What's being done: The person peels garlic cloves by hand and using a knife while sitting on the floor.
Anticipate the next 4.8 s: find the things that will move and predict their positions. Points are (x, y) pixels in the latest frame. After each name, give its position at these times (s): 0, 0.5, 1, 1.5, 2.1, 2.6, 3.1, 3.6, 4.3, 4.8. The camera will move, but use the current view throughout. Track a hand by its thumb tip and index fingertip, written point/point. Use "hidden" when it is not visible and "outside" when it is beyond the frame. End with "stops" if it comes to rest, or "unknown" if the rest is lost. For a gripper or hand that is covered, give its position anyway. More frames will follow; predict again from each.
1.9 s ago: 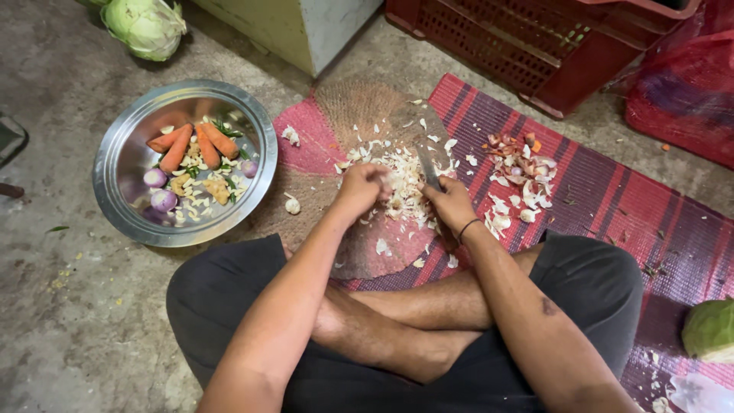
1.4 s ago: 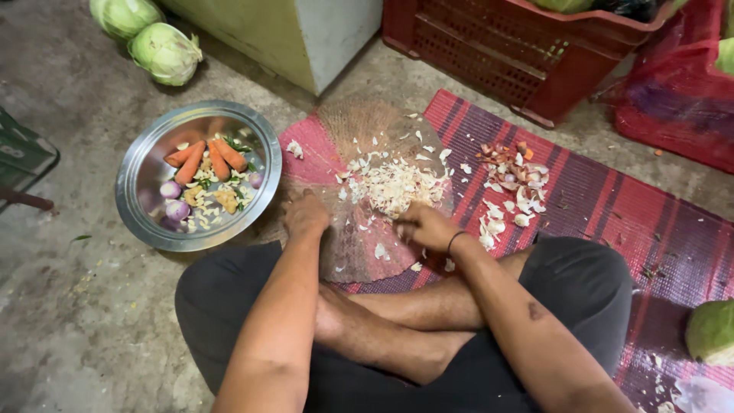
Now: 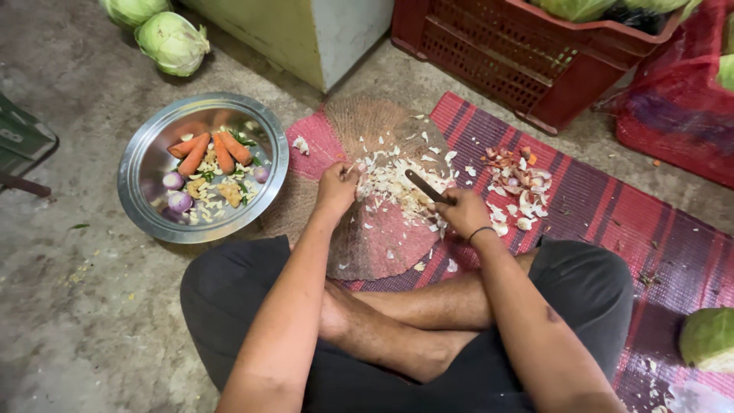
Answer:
kitchen knife: (428, 189) (417, 206) (413, 187) (418, 181) (417, 181) (421, 178) (425, 174) (426, 174) (436, 173) (434, 175)
garlic clove: (347, 172) (362, 178) (377, 183) (393, 189) (402, 193) (403, 191) (408, 184) (404, 187) (381, 192) (375, 190)
left hand: (360, 170)/(360, 175) (379, 200)/(377, 206) (385, 202)/(382, 193) (396, 190)/(398, 193) (398, 193)/(401, 192) (405, 191)/(407, 192) (405, 186)/(407, 192) (399, 186)/(405, 188) (382, 175)/(389, 180) (374, 178)/(381, 180)
right hand: (433, 207)/(441, 208) (423, 219)/(427, 219) (417, 204)/(420, 205) (410, 193)/(409, 200) (406, 197)/(409, 205) (410, 195)/(411, 200) (414, 191)/(413, 196) (415, 191)/(414, 194) (419, 185)/(423, 191) (415, 190)/(421, 191)

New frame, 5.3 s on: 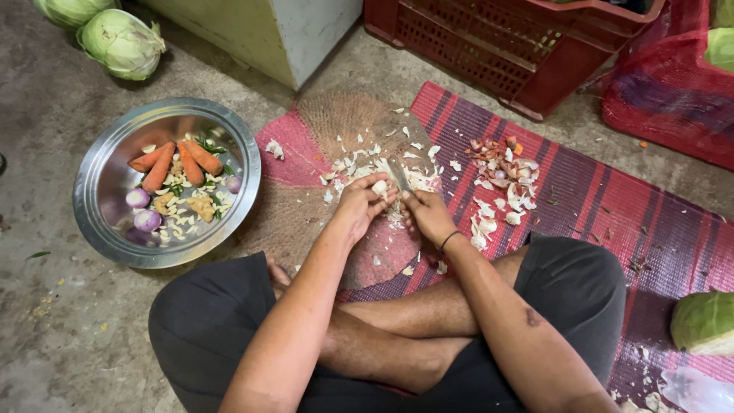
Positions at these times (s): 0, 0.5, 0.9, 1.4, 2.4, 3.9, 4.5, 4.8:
kitchen knife: (403, 184) (409, 185) (404, 179) (402, 179) (385, 205) (404, 180) (394, 198) (417, 171)
garlic clove: (380, 187) (394, 185) (399, 186) (394, 181) (377, 174) (391, 183) (387, 170) (389, 174)
left hand: (378, 192)/(387, 175) (393, 185)/(398, 179) (394, 186)/(400, 181) (396, 186)/(395, 172) (376, 176)/(375, 166) (389, 180)/(396, 175) (376, 174)/(384, 165) (384, 176)/(391, 164)
right hand: (405, 194)/(404, 209) (405, 186)/(402, 203) (406, 183)/(407, 211) (406, 182)/(418, 215) (376, 217)/(392, 222) (401, 186)/(410, 212) (385, 210)/(394, 208) (411, 180)/(414, 199)

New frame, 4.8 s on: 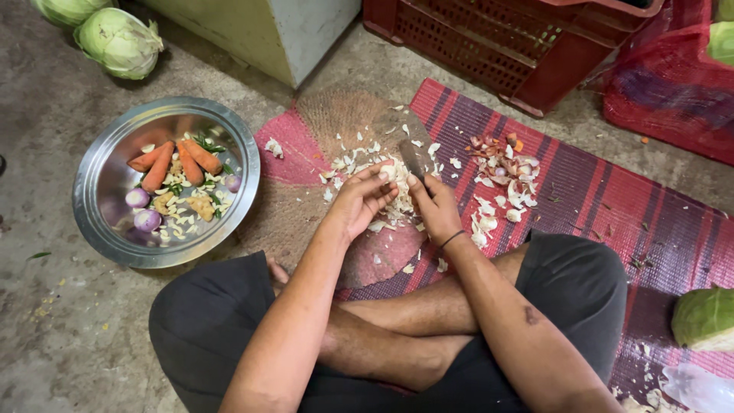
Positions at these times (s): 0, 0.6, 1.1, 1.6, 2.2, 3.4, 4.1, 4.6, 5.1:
kitchen knife: (416, 170) (409, 174) (399, 187) (408, 178) (398, 178) (412, 171) (406, 175) (400, 174) (399, 189)
left hand: (383, 175)/(390, 163) (389, 181)/(397, 175) (385, 179)/(391, 173) (383, 180)/(387, 170) (381, 180)/(380, 171) (392, 185)/(400, 174) (391, 183)/(398, 173) (389, 181)/(392, 165) (385, 183)/(390, 165)
right hand: (410, 179)/(413, 198) (405, 186)/(405, 195) (396, 194)/(409, 213) (393, 193)/(405, 195) (399, 189)/(405, 212) (403, 185)/(404, 193) (406, 183)/(407, 207) (405, 180)/(413, 211) (387, 203)/(398, 206)

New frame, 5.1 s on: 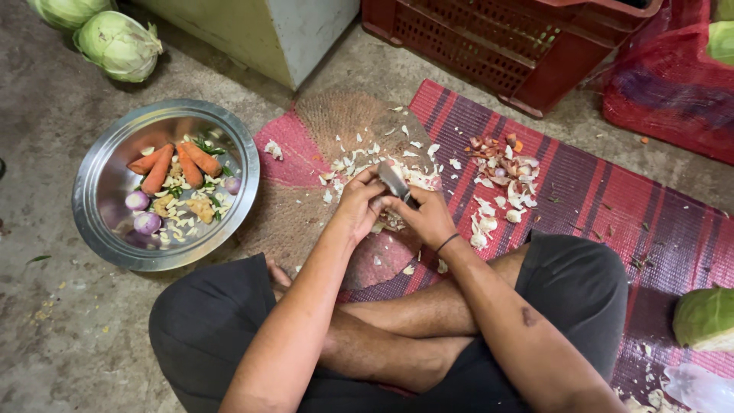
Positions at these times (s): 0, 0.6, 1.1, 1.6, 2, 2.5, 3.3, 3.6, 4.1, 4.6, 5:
kitchen knife: (399, 188) (411, 171) (414, 172) (425, 169) (411, 170) (407, 175) (399, 181) (419, 171) (418, 196) (419, 159) (417, 162)
garlic clove: (382, 181) (399, 179) (382, 168) (382, 168) (395, 173) (394, 179) (384, 178) (395, 173) (399, 180) (380, 167) (383, 168)
left hand: (385, 183)/(389, 164) (396, 184)/(399, 172) (379, 178)/(374, 157) (376, 172)/(380, 156) (388, 178)/(396, 166) (392, 183)/(398, 171) (388, 179)/(388, 171) (386, 177)/(389, 165) (392, 186)/(393, 175) (373, 172)/(376, 158) (376, 174)/(383, 157)
right hand: (387, 202)/(397, 205) (408, 180)/(408, 201) (405, 183)/(412, 203) (410, 185)/(419, 200) (406, 184)/(407, 195) (406, 182)/(407, 205) (396, 193)/(406, 210) (393, 193)/(413, 188) (410, 181)/(419, 208) (416, 178)/(412, 187) (422, 171)/(413, 192)

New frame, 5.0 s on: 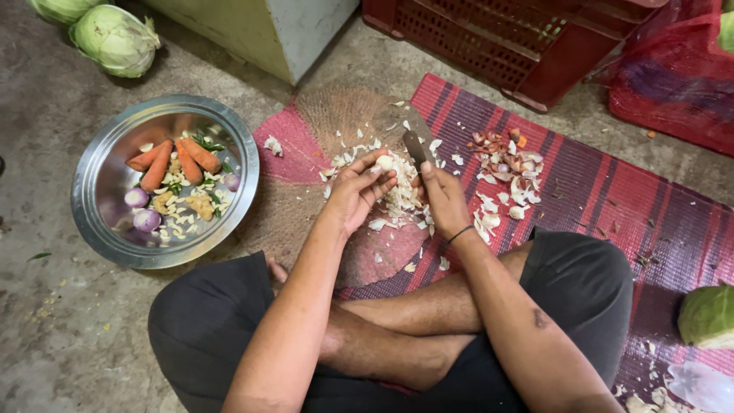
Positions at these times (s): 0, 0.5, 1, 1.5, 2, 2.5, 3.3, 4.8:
kitchen knife: (419, 157) (414, 165) (407, 167) (406, 164) (416, 165) (415, 165) (390, 192) (425, 160)
garlic clove: (384, 163) (400, 175) (395, 174) (394, 170) (405, 168) (391, 165) (385, 169) (391, 163)
left hand: (376, 169)/(384, 152) (391, 176)/(402, 167) (388, 175)/(397, 166) (390, 173)/(396, 160) (396, 176)/(398, 159) (386, 170)/(388, 155) (386, 171)/(384, 154) (381, 166)/(388, 152)
right hand: (424, 166)/(415, 187) (411, 178)/(409, 183) (406, 176)/(413, 203) (408, 174)/(413, 202) (420, 167)/(423, 195) (399, 186)/(401, 189) (384, 206)/(390, 204) (413, 179)/(414, 178)

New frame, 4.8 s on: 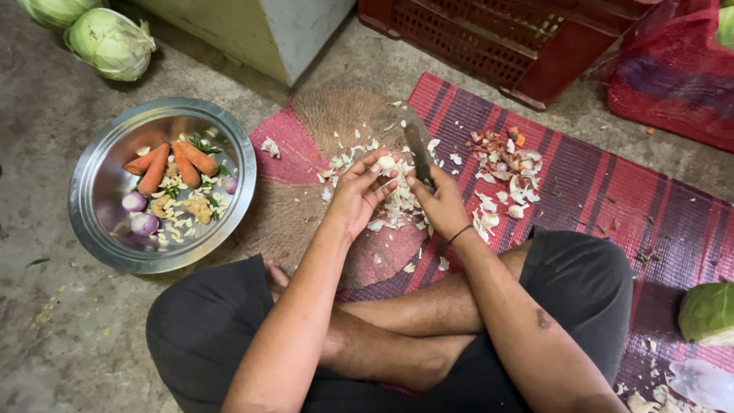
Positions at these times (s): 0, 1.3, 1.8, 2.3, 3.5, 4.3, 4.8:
kitchen knife: (421, 161) (406, 168) (405, 166) (386, 195) (411, 165) (411, 166) (405, 169)
left hand: (376, 167)/(384, 153) (390, 174)/(395, 161) (390, 175)/(393, 163) (374, 165)/(377, 151) (392, 178)/(398, 164) (389, 173)/(399, 164) (389, 172)/(396, 166)
right hand: (409, 180)/(410, 179) (404, 174)/(417, 203) (407, 174)/(416, 202) (380, 210)/(387, 208) (404, 180)/(406, 184) (401, 180)/(404, 183) (404, 178)/(404, 193)

